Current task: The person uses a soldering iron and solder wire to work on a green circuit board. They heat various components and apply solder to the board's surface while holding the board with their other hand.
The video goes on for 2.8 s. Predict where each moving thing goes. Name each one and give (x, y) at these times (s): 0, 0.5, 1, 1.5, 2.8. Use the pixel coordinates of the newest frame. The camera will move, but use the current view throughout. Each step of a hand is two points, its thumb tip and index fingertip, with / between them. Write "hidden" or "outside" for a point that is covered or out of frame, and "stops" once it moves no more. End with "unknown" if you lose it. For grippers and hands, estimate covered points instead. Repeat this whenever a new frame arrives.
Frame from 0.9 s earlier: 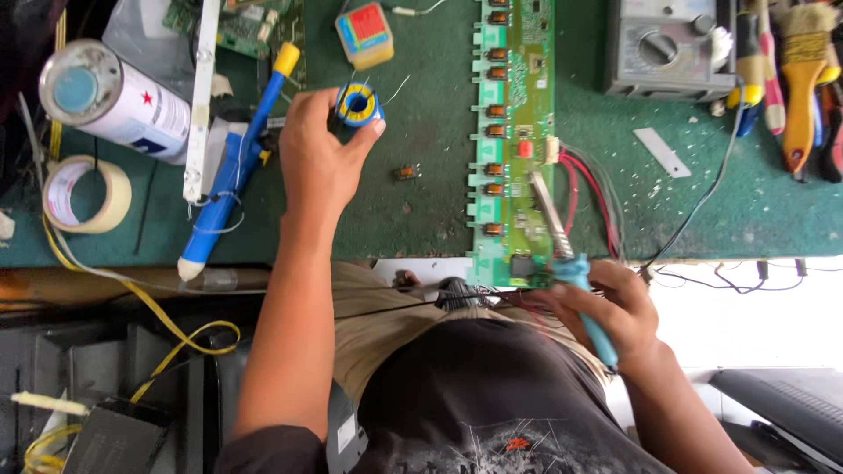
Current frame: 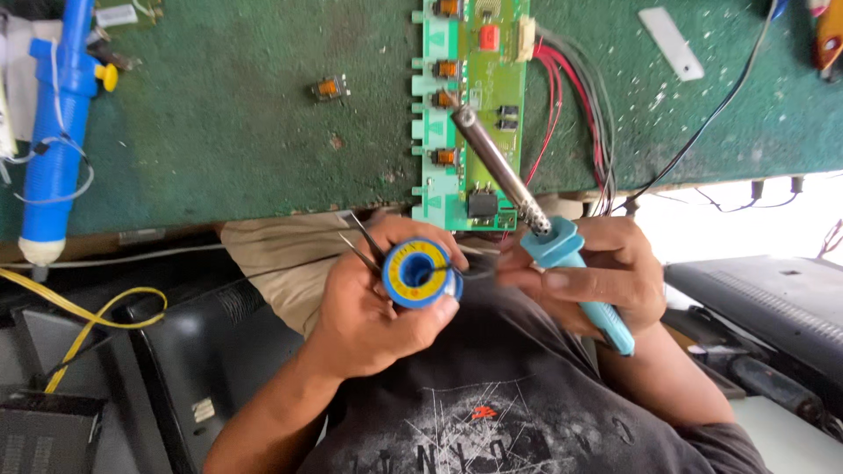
blue solder wire spool with yellow label: (418, 273) (343, 230) (388, 192) (409, 203) (428, 207)
soldering iron with light blue handle: (553, 245) (591, 211) (631, 241) (591, 227) (582, 217)
left hand: (454, 298)/(446, 253) (406, 231)/(359, 205) (437, 181)/(387, 164) (445, 178)/(406, 168) (442, 172)/(420, 166)
right hand: (537, 286)/(534, 263) (549, 229)/(570, 242) (661, 283)/(669, 250) (619, 239)/(623, 234) (602, 234)/(608, 218)

